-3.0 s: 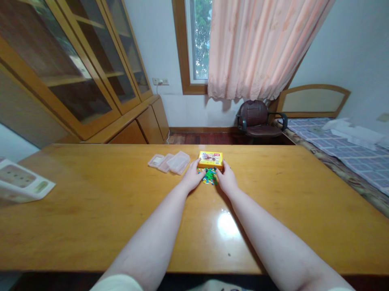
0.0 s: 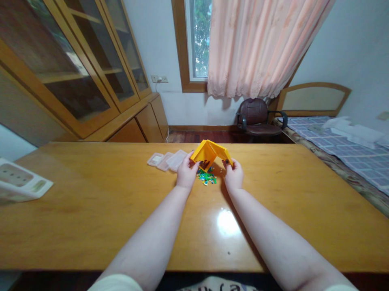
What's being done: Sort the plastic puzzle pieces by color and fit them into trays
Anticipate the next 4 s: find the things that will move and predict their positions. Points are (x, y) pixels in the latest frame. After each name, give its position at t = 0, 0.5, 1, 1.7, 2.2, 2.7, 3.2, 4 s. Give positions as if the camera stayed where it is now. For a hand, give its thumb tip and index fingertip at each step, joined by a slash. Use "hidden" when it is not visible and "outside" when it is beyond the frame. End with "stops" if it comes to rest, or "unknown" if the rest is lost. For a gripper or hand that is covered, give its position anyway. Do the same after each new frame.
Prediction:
yellow plastic puzzle box: (210, 151) (214, 153) (213, 153) (206, 156) (210, 155) (235, 150) (221, 153) (230, 152)
clear plastic tray: (177, 158) (177, 158) (177, 158) (177, 158) (177, 158) (177, 158) (177, 158) (202, 154)
left hand: (199, 162)/(193, 152) (200, 163)/(198, 155) (203, 166)/(199, 156) (202, 164)/(206, 159) (211, 173)/(209, 156) (209, 171)/(203, 159) (214, 181)/(219, 170) (204, 159)/(203, 150)
right hand: (227, 162)/(226, 159) (223, 165)/(223, 163) (224, 167)/(221, 160) (210, 173)/(211, 160) (215, 170)/(216, 159) (233, 162)/(233, 156) (227, 162)/(223, 154) (232, 162)/(230, 154)

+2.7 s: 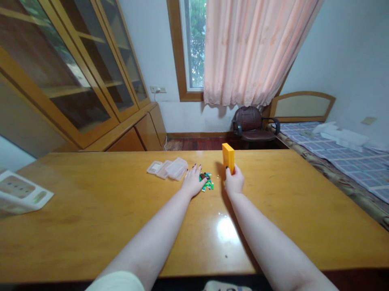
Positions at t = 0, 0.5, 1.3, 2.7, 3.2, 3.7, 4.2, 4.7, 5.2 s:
yellow plastic puzzle box: (229, 158) (217, 160) (226, 159) stops
clear plastic tray: (177, 167) (177, 167) (200, 161) (206, 159) stops
clear plastic tray: (176, 173) (176, 173) (176, 173) (188, 161) (191, 160) stops
clear plastic tray: (164, 170) (164, 170) (164, 170) (164, 170) (168, 165) (169, 163) (174, 161) stops
left hand: (206, 178)/(201, 166) (212, 187)/(216, 176) (202, 166)/(201, 158) (199, 172)/(196, 160) (184, 167)/(177, 160) (181, 169)/(176, 164) (185, 170)/(186, 160) (188, 173)/(190, 161) (167, 162)/(157, 158)
right hand: (229, 168)/(229, 162) (224, 168)/(220, 161) (228, 168)/(226, 161) (220, 170)/(226, 160) (223, 168)/(226, 160) stops

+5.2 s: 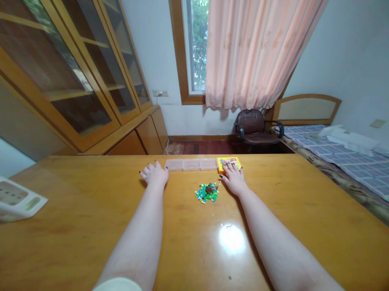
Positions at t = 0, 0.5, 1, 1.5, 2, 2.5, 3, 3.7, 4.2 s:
small clear tray with white label: (150, 171) (151, 170) (156, 167) stops
left hand: (167, 167)/(156, 162) (163, 168)/(162, 164) (165, 166)/(166, 163) (178, 165)/(181, 161) (219, 197)/(211, 178) (214, 190)/(216, 182) (217, 192)/(213, 178) (214, 191)/(213, 178) (212, 190)/(213, 182)
right hand: (222, 175)/(223, 166) (222, 175)/(223, 166) (222, 175)/(223, 166) (227, 170)/(225, 163) (214, 175)/(209, 175) (221, 171)/(213, 172) (224, 169)/(218, 169) (222, 169)/(216, 170) (219, 168)/(211, 169)

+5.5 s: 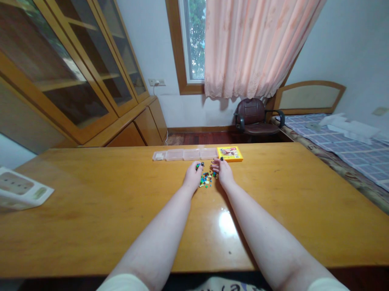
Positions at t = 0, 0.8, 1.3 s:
left hand: (202, 166)/(203, 166) (212, 177)/(210, 167) (215, 180)/(215, 180)

